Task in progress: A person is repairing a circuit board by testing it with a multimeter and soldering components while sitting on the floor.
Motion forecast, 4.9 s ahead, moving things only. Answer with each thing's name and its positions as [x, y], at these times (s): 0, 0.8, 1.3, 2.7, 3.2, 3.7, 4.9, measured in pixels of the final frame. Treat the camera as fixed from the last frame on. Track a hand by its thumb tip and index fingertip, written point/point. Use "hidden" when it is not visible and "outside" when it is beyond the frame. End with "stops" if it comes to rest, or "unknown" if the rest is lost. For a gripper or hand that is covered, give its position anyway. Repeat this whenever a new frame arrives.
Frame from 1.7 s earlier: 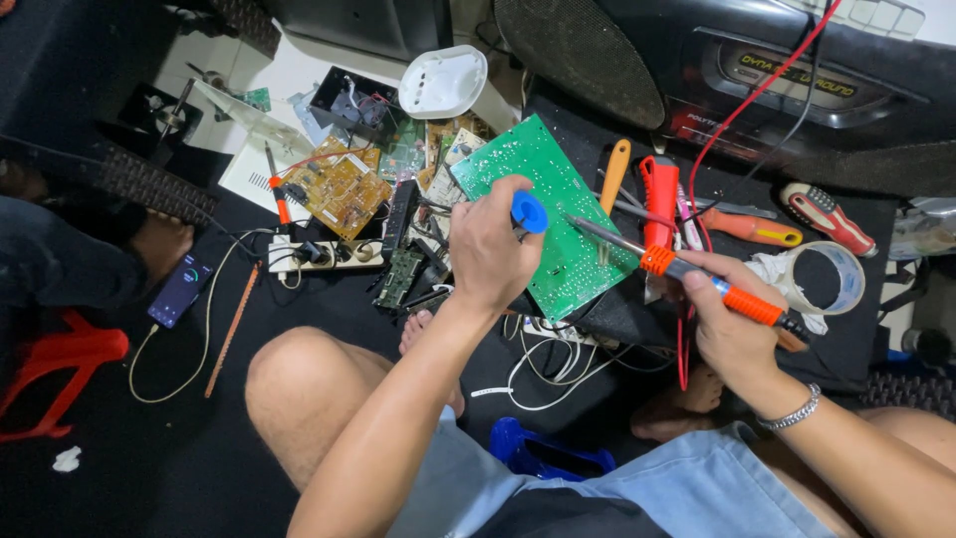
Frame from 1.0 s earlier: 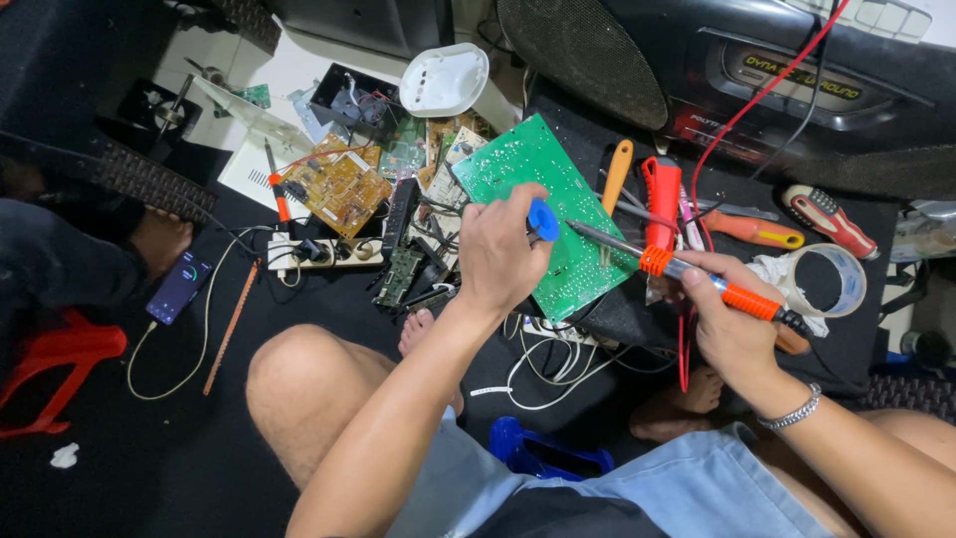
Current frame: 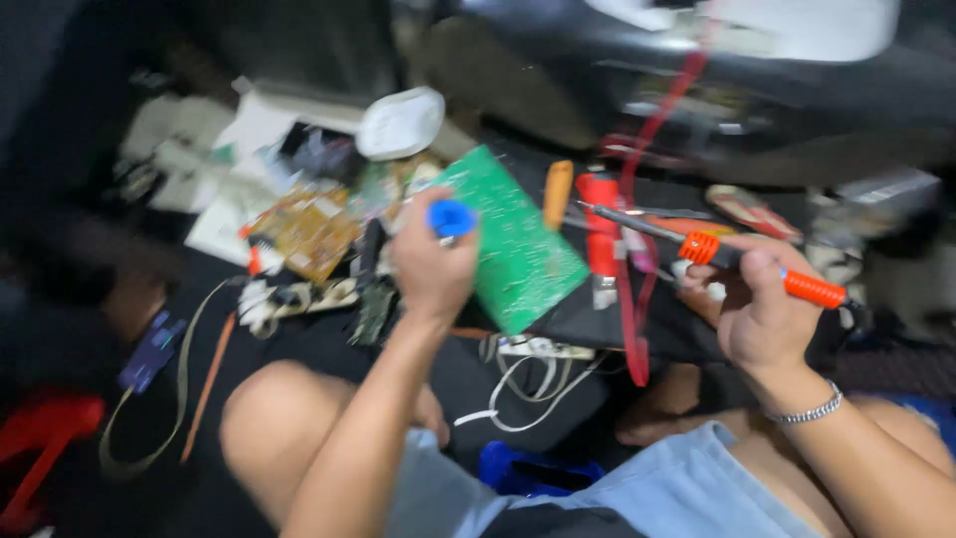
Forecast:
blue spool of solder wire: [450, 221] [342, 183] [441, 167] [616, 223] [617, 241] [584, 218] [575, 182]
orange-handled soldering iron: [727, 257] [752, 279] hidden hidden hidden hidden hidden
left hand: [466, 223]/[444, 193] [346, 182]/[344, 170] [433, 161]/[442, 149] [612, 245]/[558, 137] [610, 270]/[601, 178] [578, 200]/[579, 180] [581, 186]/[559, 172]
right hand: [759, 257]/[735, 245] [778, 282]/[754, 283] [724, 302]/[714, 296] [625, 220]/[619, 214] [640, 215]/[611, 203] [671, 171]/[649, 188] [604, 189]/[597, 180]

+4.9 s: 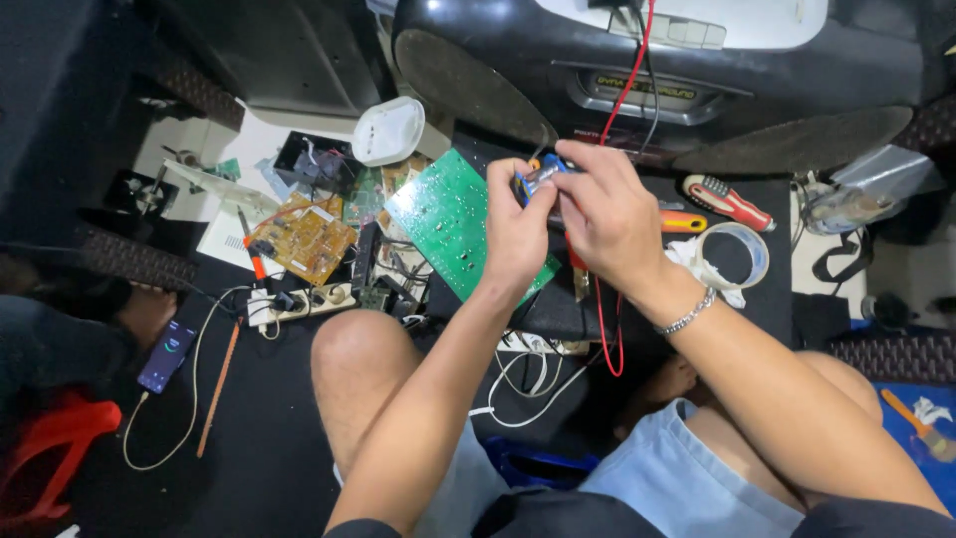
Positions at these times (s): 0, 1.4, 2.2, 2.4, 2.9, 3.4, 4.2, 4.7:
blue spool of solder wire: [541, 179] [510, 171] [553, 228] [551, 230] [556, 219] [543, 208] [538, 183] [494, 177]
left hand: [550, 184]/[531, 172] [479, 158]/[495, 161] [542, 187]/[544, 189] [545, 186]/[549, 191] [542, 177]/[544, 186] [528, 165]/[537, 177] [516, 165]/[524, 166] [465, 149]/[481, 168]
right hand: [561, 184]/[553, 176] [617, 144]/[607, 152] [625, 172]/[597, 143] [605, 185]/[589, 185] [586, 191]/[577, 179] [589, 186]/[567, 182] [548, 217]/[555, 218] [580, 239]/[578, 235]

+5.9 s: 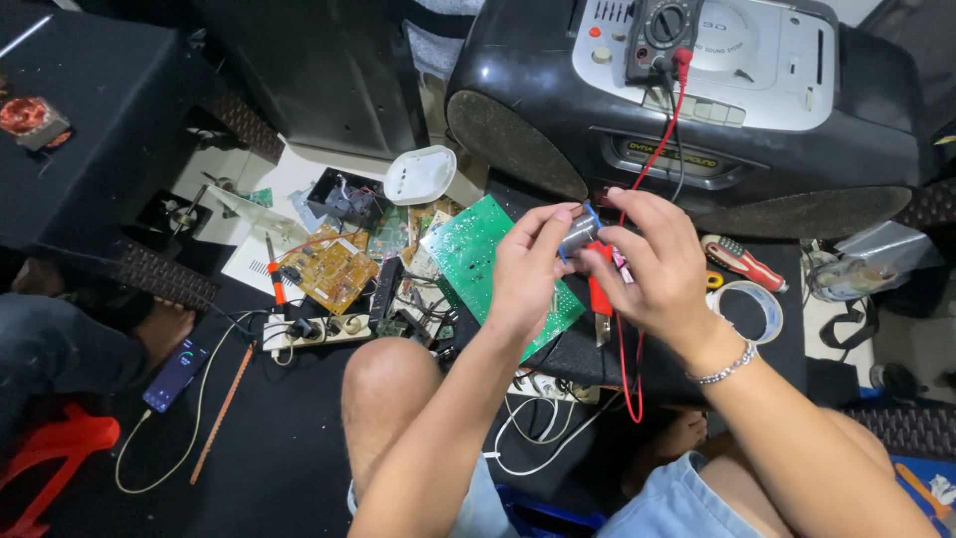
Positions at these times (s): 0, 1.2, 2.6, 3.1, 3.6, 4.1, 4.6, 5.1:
blue spool of solder wire: [577, 232] [582, 251] [544, 232] [585, 271] [564, 247] [551, 230] [500, 219] [572, 258]
left hand: [566, 213]/[578, 206] [571, 217]/[589, 229] [524, 203]/[546, 201] [576, 229]/[595, 234] [551, 226]/[565, 215] [529, 218]/[539, 208] [480, 201]/[496, 192] [560, 220]/[582, 225]
right hand: [584, 243]/[599, 228] [590, 248]/[579, 242] [605, 306]/[600, 258] [600, 243]/[577, 229] [567, 280]/[590, 237] [594, 294]/[591, 307] [555, 390]/[550, 371] [588, 256]/[572, 256]

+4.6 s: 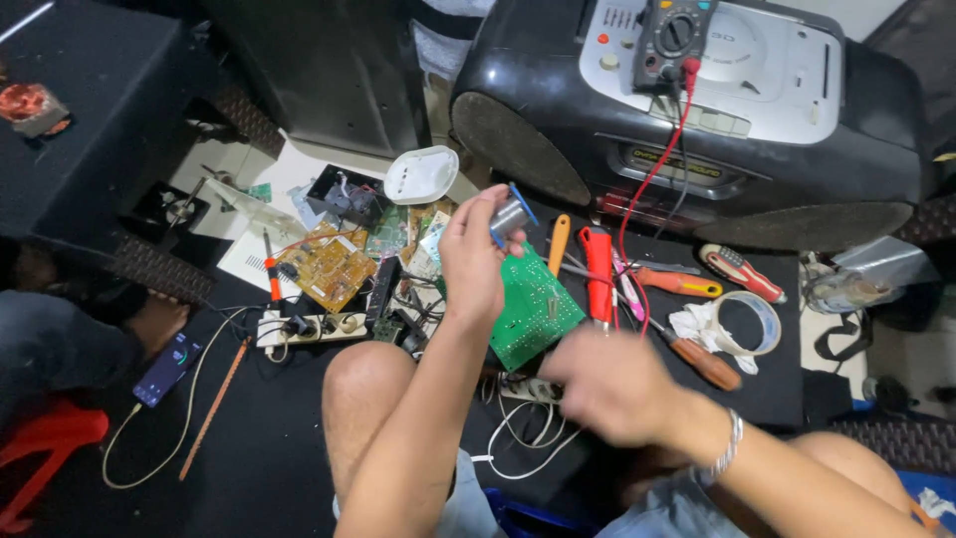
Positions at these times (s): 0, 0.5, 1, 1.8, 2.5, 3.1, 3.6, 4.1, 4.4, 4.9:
blue spool of solder wire: [509, 217] [580, 258] [574, 248] [509, 223] [582, 263] [586, 247] [545, 245] [492, 223] [542, 240] [583, 272]
left hand: [490, 198]/[506, 189] [569, 220]/[591, 226] [560, 224]/[574, 218] [489, 207]/[504, 201] [572, 227]/[589, 232] [573, 234]/[584, 224] [526, 228]/[542, 220] [474, 206]/[485, 200] [524, 209]/[547, 211] [574, 236]/[591, 241]
right hand: [562, 390]/[556, 370] [595, 257]/[579, 257] [571, 284]/[600, 247] unknown

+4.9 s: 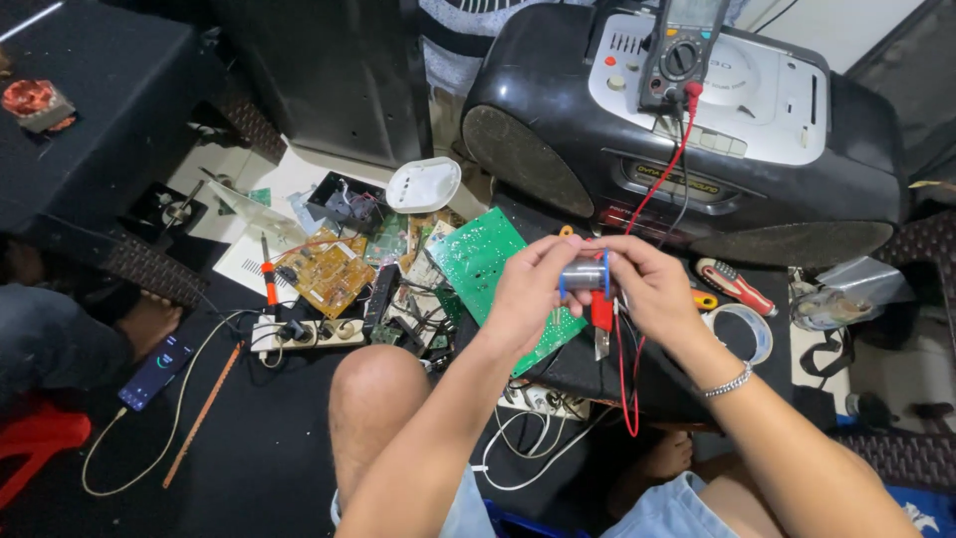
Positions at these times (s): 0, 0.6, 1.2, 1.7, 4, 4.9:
blue spool of solder wire: [583, 276] [577, 252] [530, 238] [495, 231] [474, 225] [543, 259]
left hand: [575, 240]/[591, 246] [564, 239]/[570, 235] [511, 228]/[523, 227] [483, 213]/[489, 218] [456, 215]/[462, 211] [529, 233]/[538, 244]
right hand: [610, 259]/[587, 249] [558, 298]/[599, 271] [532, 454]/[536, 442] [514, 516]/[508, 503] [541, 537]/[549, 535] [547, 324]/[541, 298]

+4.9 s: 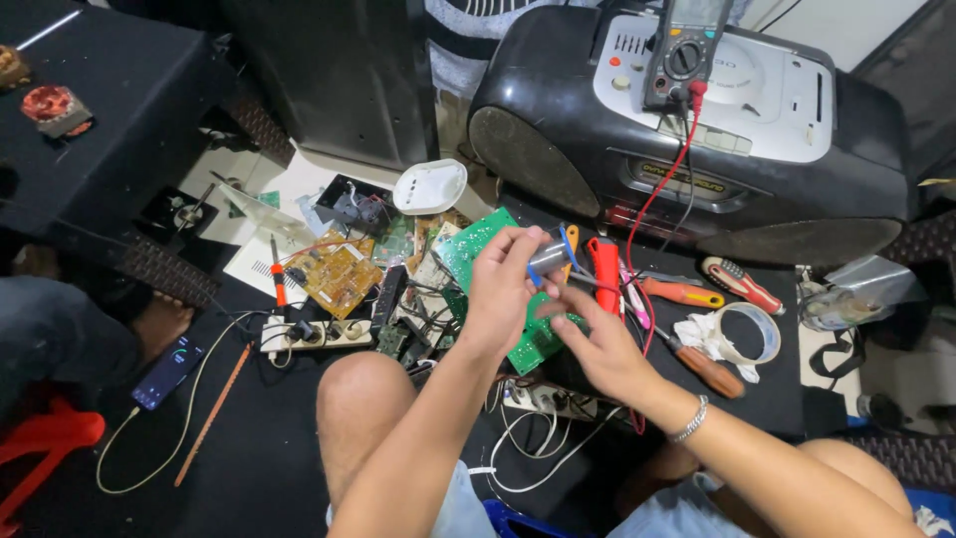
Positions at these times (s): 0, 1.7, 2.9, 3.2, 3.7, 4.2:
blue spool of solder wire: [550, 257] [450, 210] [586, 269] [583, 257] [512, 229] [421, 211]
left hand: [536, 231]/[545, 243] [435, 202]/[440, 198] [580, 244]/[588, 251] [572, 242]/[577, 242] [496, 221]/[502, 219] [400, 201]/[405, 197]
right hand: [554, 323]/[548, 296] [566, 534]/outside [613, 260]/[597, 240] [588, 283]/[603, 257] [532, 466]/[524, 438] [615, 513]/[623, 509]

